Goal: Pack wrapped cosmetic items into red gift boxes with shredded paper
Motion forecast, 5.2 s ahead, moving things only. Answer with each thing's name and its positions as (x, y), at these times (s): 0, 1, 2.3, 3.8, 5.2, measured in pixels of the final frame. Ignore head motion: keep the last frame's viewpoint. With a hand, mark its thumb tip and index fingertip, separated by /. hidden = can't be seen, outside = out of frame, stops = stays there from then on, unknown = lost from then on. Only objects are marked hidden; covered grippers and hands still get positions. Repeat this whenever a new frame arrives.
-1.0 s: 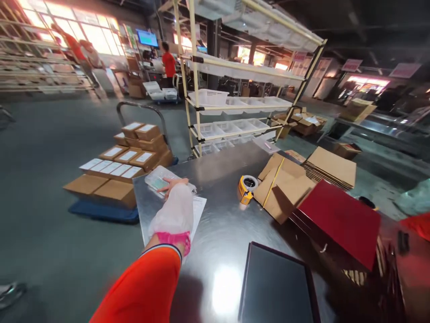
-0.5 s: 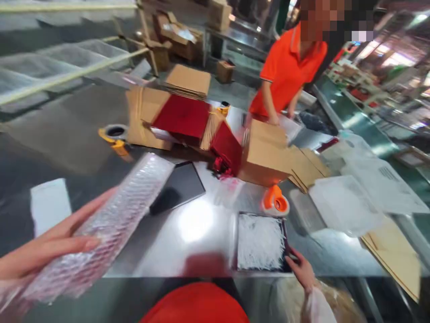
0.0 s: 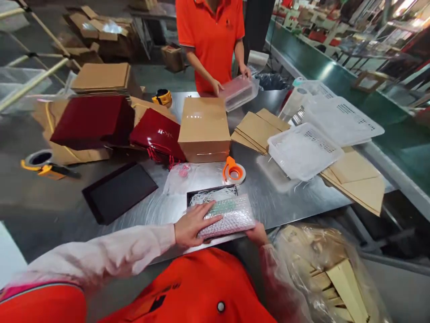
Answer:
bubble-wrapped green cosmetic carton: (226, 216) (219, 215) (218, 216) (216, 219) (208, 222)
small bubble-wrapped pink item: (181, 174) (181, 174) (181, 174) (181, 174) (219, 199)
left hand: (204, 238)/(223, 218) (217, 235)/(225, 224) (233, 225)/(236, 219) (217, 220)/(217, 206) (211, 206)/(212, 205)

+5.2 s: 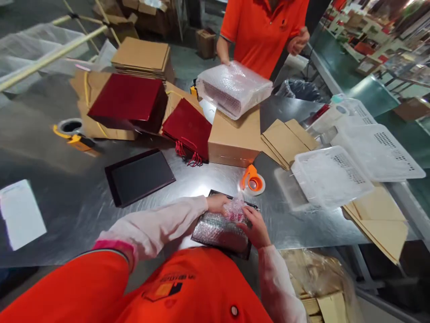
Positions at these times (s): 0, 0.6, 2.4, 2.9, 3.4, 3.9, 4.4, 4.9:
bubble-wrapped green cosmetic carton: (220, 232) (220, 232) (228, 231) (252, 232) hidden hidden hidden hidden
small bubble-wrapped pink item: (235, 211) (232, 206) (229, 202) (229, 202) hidden hidden hidden hidden
gift box base lined with shredded paper: (225, 224) (225, 224) (227, 227) (330, 232) (387, 224) stops
bunch of white shredded paper: (327, 179) (327, 179) (327, 179) (327, 179) (339, 184) (344, 192) (374, 168) (334, 181)
left hand: (227, 217)/(228, 215) (227, 215)/(222, 210) (216, 225)/(218, 218) (269, 218)/(267, 221) (331, 195)/(330, 196) (344, 178)/(345, 176) outside (342, 154)/(342, 153)
right hand: (237, 223)/(240, 209) (231, 211)/(235, 198) (253, 216)/(252, 213) unknown

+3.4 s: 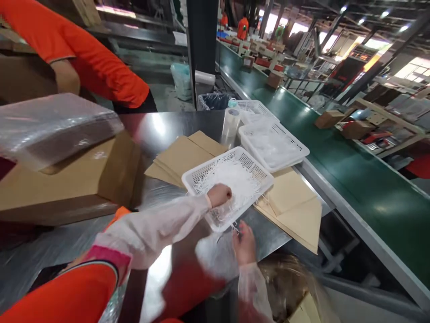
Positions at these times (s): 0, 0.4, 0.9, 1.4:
bunch of white shredded paper: (230, 184) (233, 192) (232, 160) (221, 183)
left hand: (226, 199)/(228, 199) (235, 175)/(238, 171) (245, 104)/(245, 99) (209, 152)/(207, 152)
right hand: (235, 232)/(238, 222) (220, 216)/(227, 201) unknown

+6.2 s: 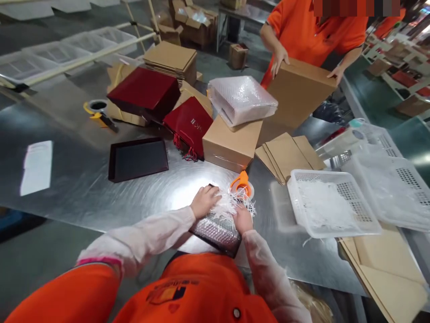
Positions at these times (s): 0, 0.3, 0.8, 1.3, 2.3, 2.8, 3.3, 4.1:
left hand: (217, 202)/(222, 198) (213, 202)/(221, 197) (209, 196)/(213, 188) (219, 208)/(221, 195) (223, 214)/(233, 201) (222, 214)/(231, 200) (217, 213)/(223, 202) (207, 209)/(214, 206)
right hand: (234, 213)/(229, 206) (231, 215)/(234, 202) (234, 209)/(231, 203) (234, 210)/(231, 207) (238, 210)/(236, 211) (244, 224)/(247, 215) (239, 217)/(238, 210) (243, 246)/(231, 232)

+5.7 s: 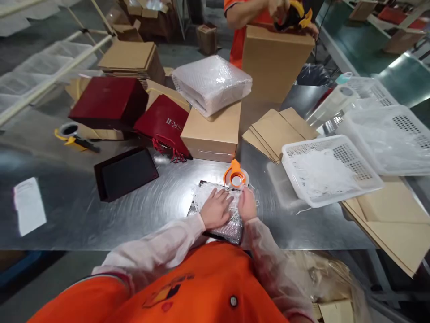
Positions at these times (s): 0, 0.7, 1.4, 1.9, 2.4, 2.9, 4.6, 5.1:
left hand: (230, 213)/(232, 200) (246, 196)/(242, 199) (223, 199)/(227, 197) (212, 202)/(212, 192) unknown

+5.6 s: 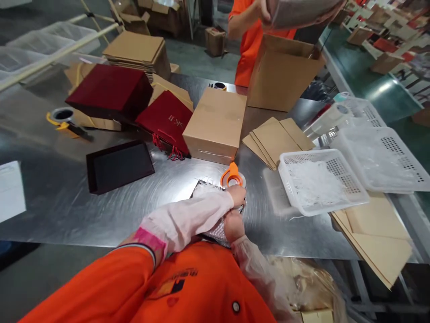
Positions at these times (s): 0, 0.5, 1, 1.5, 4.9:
gift box base lined with shredded paper: (216, 214) (218, 213) (217, 212) (215, 211) (202, 222)
red SK-II gift box lid: (120, 166) (120, 166) (120, 166) (116, 162) (204, 216)
left hand: (244, 202)/(241, 199) (231, 204)/(228, 207) (227, 211)/(232, 204) (136, 176)/(136, 171) (196, 191)/(193, 182)
right hand: (227, 215)/(224, 210) (242, 223)/(241, 214) (235, 206)/(230, 200) (236, 209)/(235, 209) (232, 202)/(231, 202)

